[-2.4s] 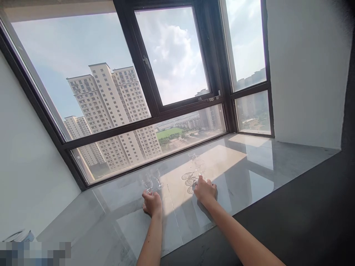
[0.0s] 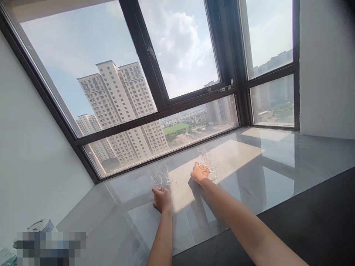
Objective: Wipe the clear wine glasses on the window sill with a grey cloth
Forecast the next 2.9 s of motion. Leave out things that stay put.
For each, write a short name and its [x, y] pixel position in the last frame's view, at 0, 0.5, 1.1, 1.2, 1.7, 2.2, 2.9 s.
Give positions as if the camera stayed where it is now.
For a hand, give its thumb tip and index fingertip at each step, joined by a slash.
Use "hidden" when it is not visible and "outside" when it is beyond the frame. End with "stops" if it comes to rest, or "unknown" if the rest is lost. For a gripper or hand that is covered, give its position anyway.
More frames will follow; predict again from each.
grey cloth: [194, 171] [189, 177] [188, 177] [193, 174] [188, 180] [187, 185] [186, 186]
clear wine glass: [158, 181] [160, 182] [175, 193] stops
left hand: [162, 190]/[158, 185] [163, 187]/[162, 181] [177, 191]/[182, 182] [178, 190]/[182, 182] [174, 188]/[176, 181] [174, 189]/[177, 183] [178, 189]/[178, 187]
right hand: [195, 173]/[196, 165] [191, 181]/[189, 169] [193, 182]/[190, 169] [197, 179]/[195, 166] [192, 184]/[190, 170] [191, 187]/[188, 173] [191, 190]/[186, 176]

